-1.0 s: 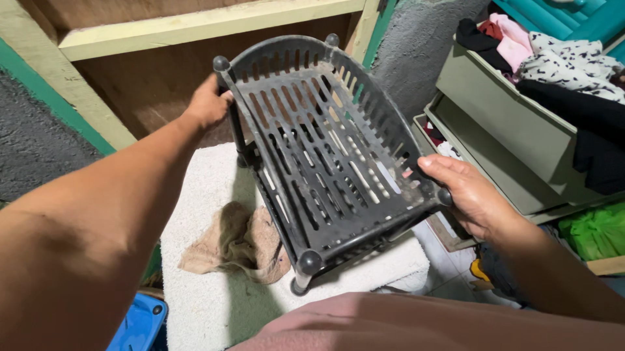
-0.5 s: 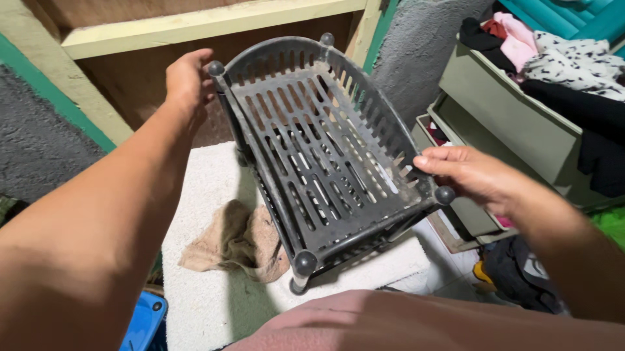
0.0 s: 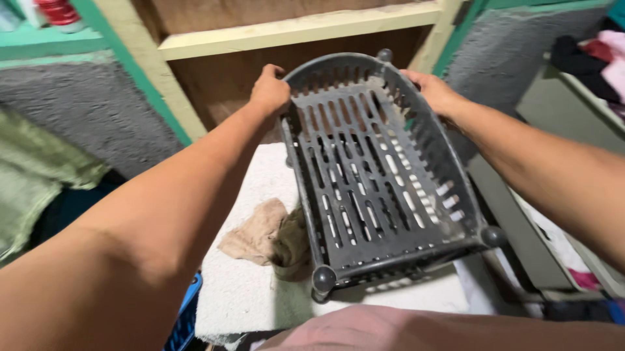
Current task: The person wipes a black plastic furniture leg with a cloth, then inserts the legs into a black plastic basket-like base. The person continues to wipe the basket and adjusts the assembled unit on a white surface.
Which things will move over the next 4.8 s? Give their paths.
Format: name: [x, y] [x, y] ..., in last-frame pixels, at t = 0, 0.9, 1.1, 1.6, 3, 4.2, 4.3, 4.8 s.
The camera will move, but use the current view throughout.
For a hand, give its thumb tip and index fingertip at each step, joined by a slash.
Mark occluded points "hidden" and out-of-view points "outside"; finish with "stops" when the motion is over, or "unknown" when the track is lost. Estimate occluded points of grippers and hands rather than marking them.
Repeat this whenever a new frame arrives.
black plastic basket rack: [371, 175] [355, 171] [355, 171] [358, 172] [363, 175] [363, 167] [368, 168] [382, 190]
left hand: [280, 85]/[279, 72] [271, 84]/[273, 74] [270, 85]/[272, 76] [272, 85]/[274, 77] [284, 90]/[281, 78] [262, 221]/[268, 206] [271, 231]/[273, 224] [331, 149]/[292, 113]
right hand: [403, 93]/[396, 87] [378, 78]/[372, 79] [379, 75]/[373, 78] [380, 73]/[376, 80] [379, 70]/[371, 73] [410, 86]/[403, 84] [422, 89]/[412, 82] [397, 156]/[419, 111]

